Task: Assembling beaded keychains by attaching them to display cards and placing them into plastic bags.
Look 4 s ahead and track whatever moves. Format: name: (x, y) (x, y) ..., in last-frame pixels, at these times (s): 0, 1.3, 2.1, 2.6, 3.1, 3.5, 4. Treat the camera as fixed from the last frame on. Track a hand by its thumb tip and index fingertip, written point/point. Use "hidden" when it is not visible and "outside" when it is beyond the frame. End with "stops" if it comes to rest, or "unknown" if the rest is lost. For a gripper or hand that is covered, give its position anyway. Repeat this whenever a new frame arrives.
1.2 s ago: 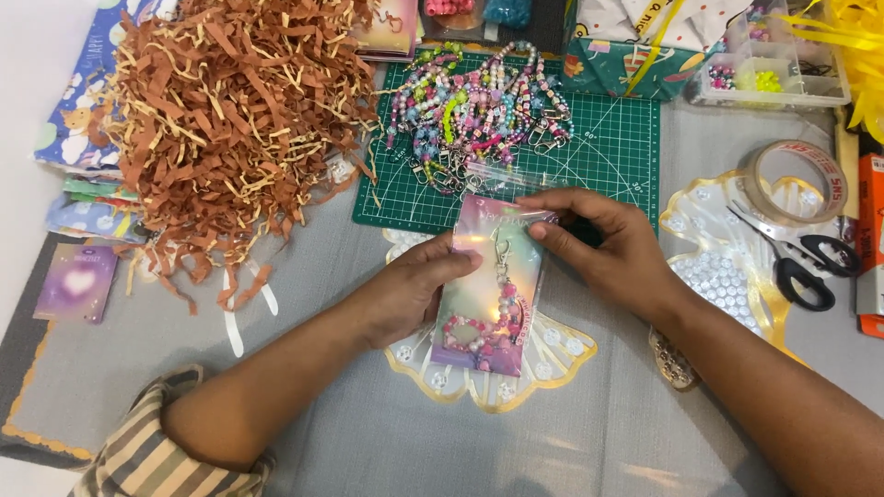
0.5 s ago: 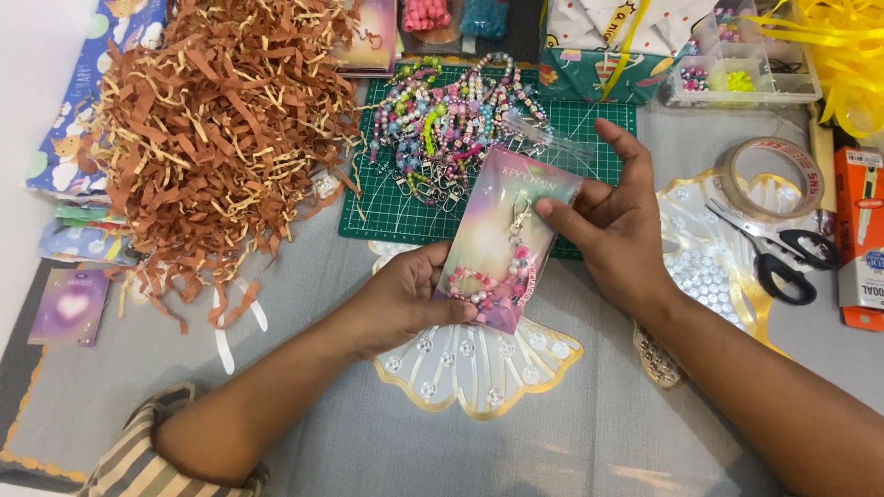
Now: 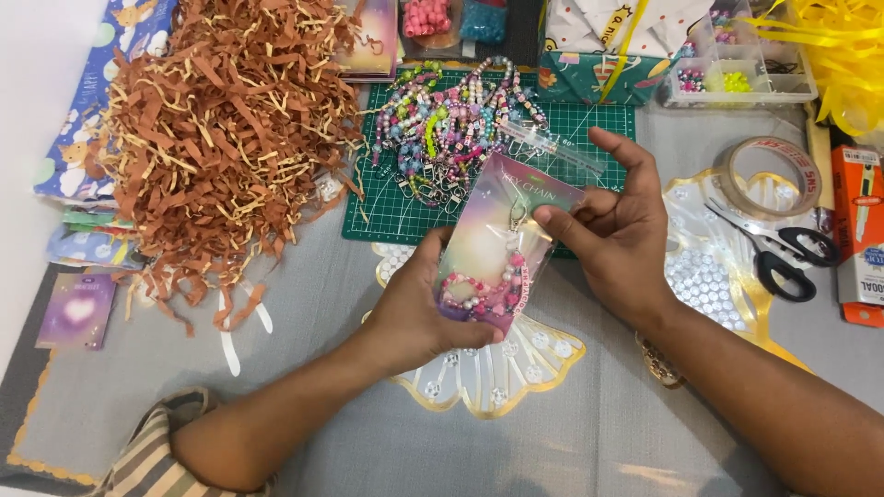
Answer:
clear bag with pink beaded keychain on display card: (506, 243) (499, 289) (485, 309) (485, 321) (490, 327) (484, 309) (590, 234)
left hand: (504, 347)/(473, 248) (441, 238)/(449, 220) (447, 235)/(452, 223) (454, 246)/(441, 215) (464, 259)/(466, 251) (461, 261)/(465, 264) (483, 319)/(478, 273)
right hand: (544, 217)/(599, 138) (520, 249)/(538, 171) (512, 238)/(504, 215) (516, 245)/(501, 241) (502, 255)/(488, 245) (518, 245)/(514, 235) (663, 220)/(665, 203)

